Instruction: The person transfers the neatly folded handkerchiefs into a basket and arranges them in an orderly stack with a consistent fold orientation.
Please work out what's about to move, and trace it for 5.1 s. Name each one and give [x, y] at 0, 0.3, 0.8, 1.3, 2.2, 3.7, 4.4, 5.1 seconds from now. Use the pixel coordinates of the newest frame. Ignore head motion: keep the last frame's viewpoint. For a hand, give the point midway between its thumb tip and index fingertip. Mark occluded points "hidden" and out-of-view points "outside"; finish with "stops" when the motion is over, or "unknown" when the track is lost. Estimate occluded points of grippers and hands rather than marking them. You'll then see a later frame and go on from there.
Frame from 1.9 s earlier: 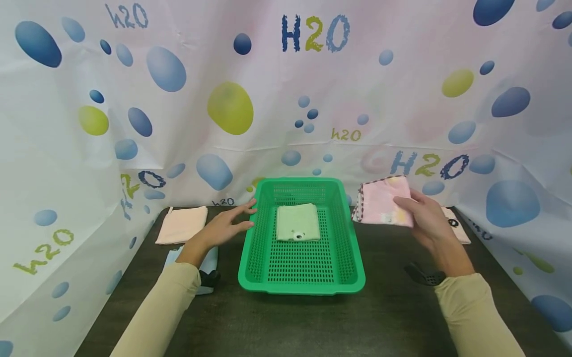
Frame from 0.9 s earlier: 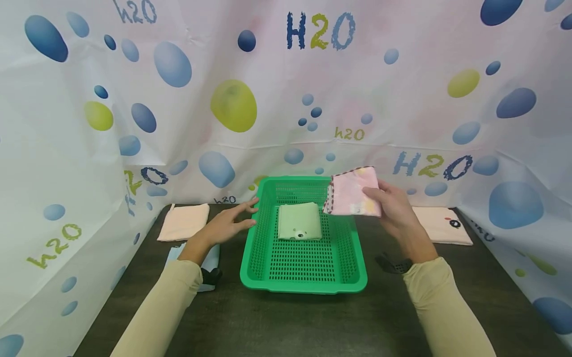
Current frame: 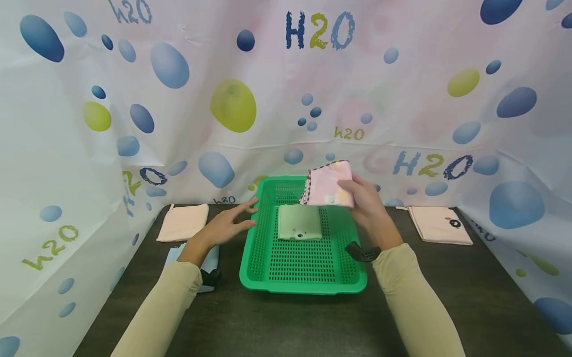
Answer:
pink patterned handkerchief with dark checked trim: [329, 185] [322, 182] [308, 183] [300, 186] [295, 200] [298, 216] stops
right hand: [339, 176] [333, 173] [319, 174] [311, 177] [307, 190] [311, 206] [306, 210] [304, 190]

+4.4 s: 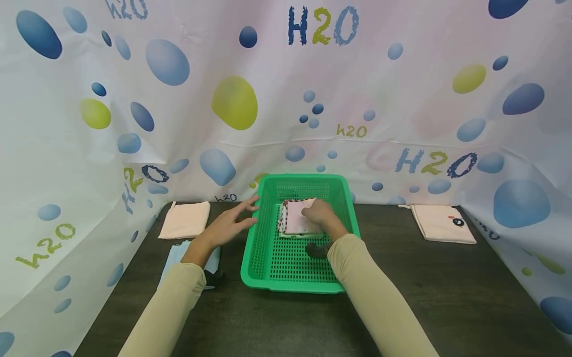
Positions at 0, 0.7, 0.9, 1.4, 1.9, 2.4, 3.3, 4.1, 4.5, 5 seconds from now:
right hand: [308, 208] [306, 188] [309, 184] unknown

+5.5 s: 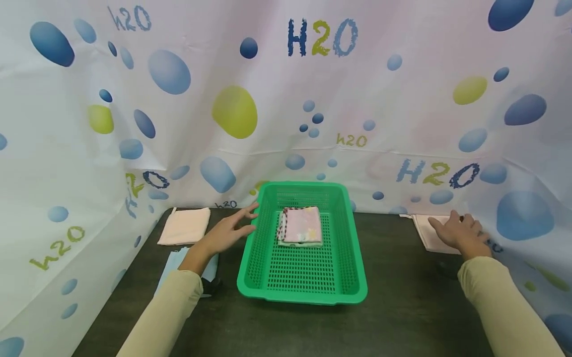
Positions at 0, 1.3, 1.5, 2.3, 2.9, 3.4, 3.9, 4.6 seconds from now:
right hand: [445, 214] [449, 233] [450, 234] [455, 241] [457, 241] [461, 243] [462, 240] [456, 232]

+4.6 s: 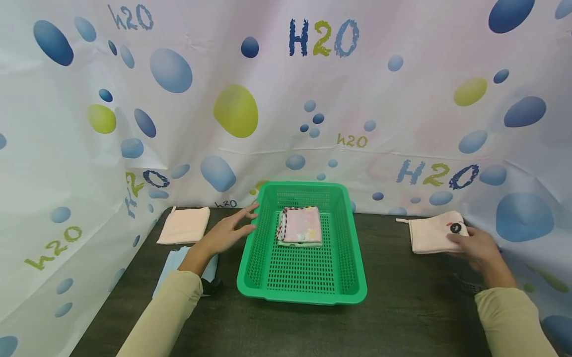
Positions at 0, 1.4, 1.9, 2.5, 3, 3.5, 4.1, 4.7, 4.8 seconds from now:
peach handkerchief with round black emblem: [438, 233] [431, 213] [422, 202] [411, 193] [397, 183] [381, 178] [368, 176] [344, 178] [340, 178]
right hand: [456, 233] [445, 209] [437, 198] [426, 189] [411, 179] [395, 172] [381, 171] [356, 174] [351, 175]

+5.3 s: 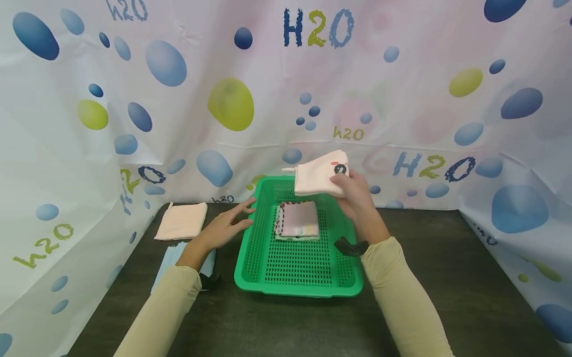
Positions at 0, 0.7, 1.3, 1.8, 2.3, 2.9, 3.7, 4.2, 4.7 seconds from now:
peach handkerchief with round black emblem: [322, 176] [306, 180] [300, 191] [294, 198] [291, 204] [294, 213] [296, 217] stops
right hand: [334, 172] [317, 176] [313, 187] [307, 194] [302, 198] [299, 209] [313, 207] [307, 209] [299, 200]

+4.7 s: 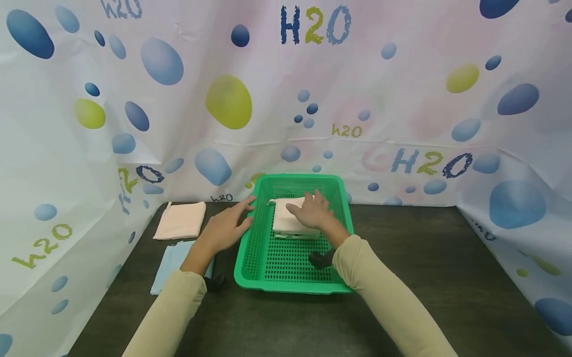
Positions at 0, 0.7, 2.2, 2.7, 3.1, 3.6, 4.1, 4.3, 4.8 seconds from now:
left hand: [253, 208] [251, 209] [220, 202] [206, 210] [191, 220] [178, 233] [173, 248] stops
right hand: [297, 198] [307, 196] [341, 225] [344, 225] [345, 228] [346, 229] stops

